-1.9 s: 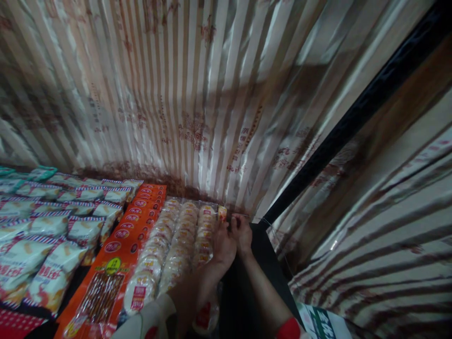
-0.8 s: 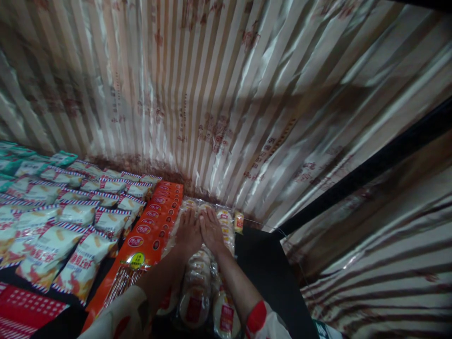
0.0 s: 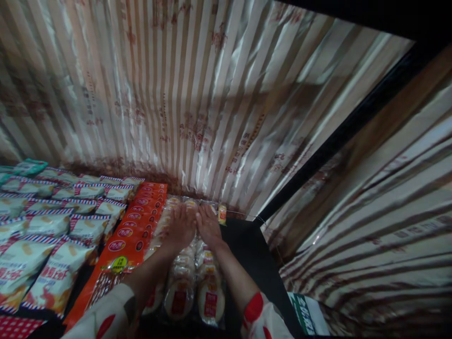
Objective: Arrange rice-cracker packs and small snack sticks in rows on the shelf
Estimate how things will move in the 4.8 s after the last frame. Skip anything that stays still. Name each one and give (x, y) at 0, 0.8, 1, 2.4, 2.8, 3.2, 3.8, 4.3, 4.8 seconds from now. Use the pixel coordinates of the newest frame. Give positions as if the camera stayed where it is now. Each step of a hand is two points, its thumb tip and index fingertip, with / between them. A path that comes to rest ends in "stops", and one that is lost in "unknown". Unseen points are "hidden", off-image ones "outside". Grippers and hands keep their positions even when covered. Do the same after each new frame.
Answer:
left hand: (193, 221)/(192, 210) (199, 222)/(200, 212) (199, 222)/(199, 212) (186, 218)/(185, 207) (186, 218)/(185, 207) (183, 234)/(181, 220) (182, 244)/(180, 228) stops
right hand: (198, 214)/(199, 207) (201, 217)/(201, 210) (200, 217)/(200, 210) (191, 218)/(193, 208) (193, 216)/(194, 208) (204, 233)/(202, 219) (195, 241)/(197, 227) (194, 239)/(196, 226) (196, 236)/(197, 225)

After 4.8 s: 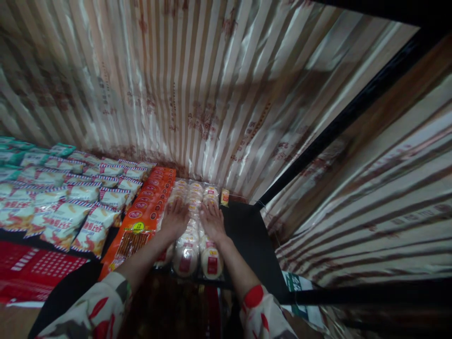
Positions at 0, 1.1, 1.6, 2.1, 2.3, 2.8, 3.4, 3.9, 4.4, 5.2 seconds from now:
left hand: (188, 214)/(188, 204) (188, 259)/(188, 237) (189, 258)/(189, 237) (188, 257)/(188, 236) (183, 252)/(184, 233) (185, 251)/(184, 232) (184, 247)/(183, 227) (183, 239)/(181, 221) (190, 250)/(191, 230) (185, 254)/(184, 234)
right hand: (202, 212)/(202, 204) (200, 248)/(203, 232) (202, 246)/(204, 230) (202, 246)/(204, 231) (205, 241)/(206, 226) (203, 238)/(204, 223) (205, 234)/(206, 220) (202, 229)/(203, 216) (204, 223)/(206, 212) (211, 235)/(213, 219)

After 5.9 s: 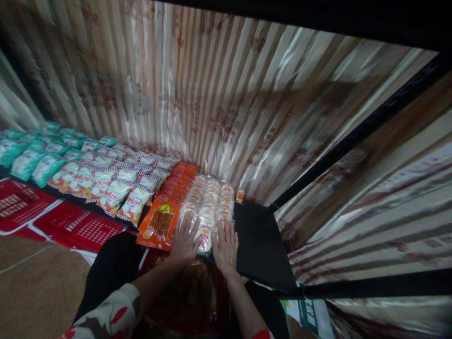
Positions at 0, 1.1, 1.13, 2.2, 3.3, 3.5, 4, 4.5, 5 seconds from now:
left hand: (199, 236)/(200, 220) (165, 224)/(170, 210) (165, 224)/(170, 210) (165, 223)/(169, 209) (175, 215)/(176, 203) (176, 210)/(177, 199) (176, 204)/(177, 195) (181, 192)/(182, 183) (184, 186)/(184, 180)
right hand: (215, 235)/(219, 223) (156, 238)/(160, 224) (156, 238)/(160, 224) (157, 237)/(161, 222) (180, 212)/(180, 202) (177, 208)/(178, 198) (177, 200)/(180, 194) (180, 187)/(183, 183) (185, 181)/(185, 182)

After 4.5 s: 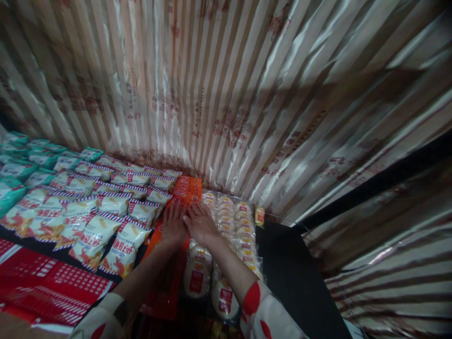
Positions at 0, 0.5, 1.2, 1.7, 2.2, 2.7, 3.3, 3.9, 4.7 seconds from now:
left hand: (186, 220)/(186, 207) (188, 212)/(188, 202) (192, 201)/(190, 193) (192, 196)/(190, 190) (190, 192)/(189, 185) (188, 184)/(188, 185) stops
right hand: (184, 216)/(188, 207) (190, 207)/(189, 206) (205, 192)/(200, 191) (205, 186)/(201, 186) (202, 185)/(201, 186) stops

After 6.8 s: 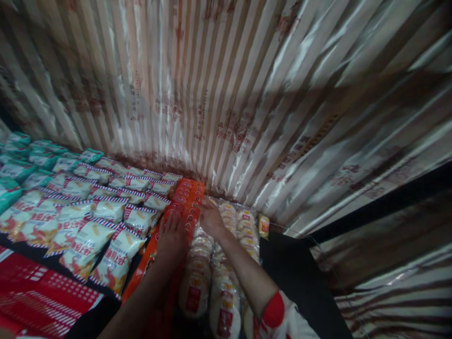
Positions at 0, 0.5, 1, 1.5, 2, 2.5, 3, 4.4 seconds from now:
left hand: (183, 229)/(185, 217) (178, 262)/(181, 243) (171, 290)/(170, 265) (170, 289)/(170, 264) (184, 305)/(185, 277) outside/(216, 309) outside/(232, 311) outside
right hand: (201, 215)/(192, 208) (191, 247)/(188, 234) (186, 279)/(185, 260) (185, 276)/(185, 260) (206, 303)/(205, 276) (259, 320)/(265, 292) (248, 315)/(252, 289) outside

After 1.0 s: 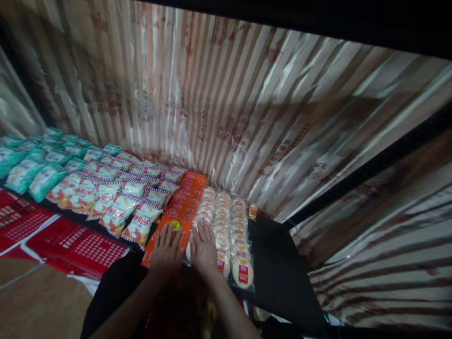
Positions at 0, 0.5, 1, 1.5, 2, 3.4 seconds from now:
left hand: (181, 246)/(180, 231) (180, 247)/(180, 230) (192, 253)/(192, 235) (211, 276)/(214, 256) (220, 279)/(225, 259) outside/(192, 338)
right hand: (193, 239)/(191, 228) (192, 238)/(191, 228) (207, 250)/(207, 235) (243, 265)/(250, 252) (236, 265)/(241, 251) outside/(211, 331)

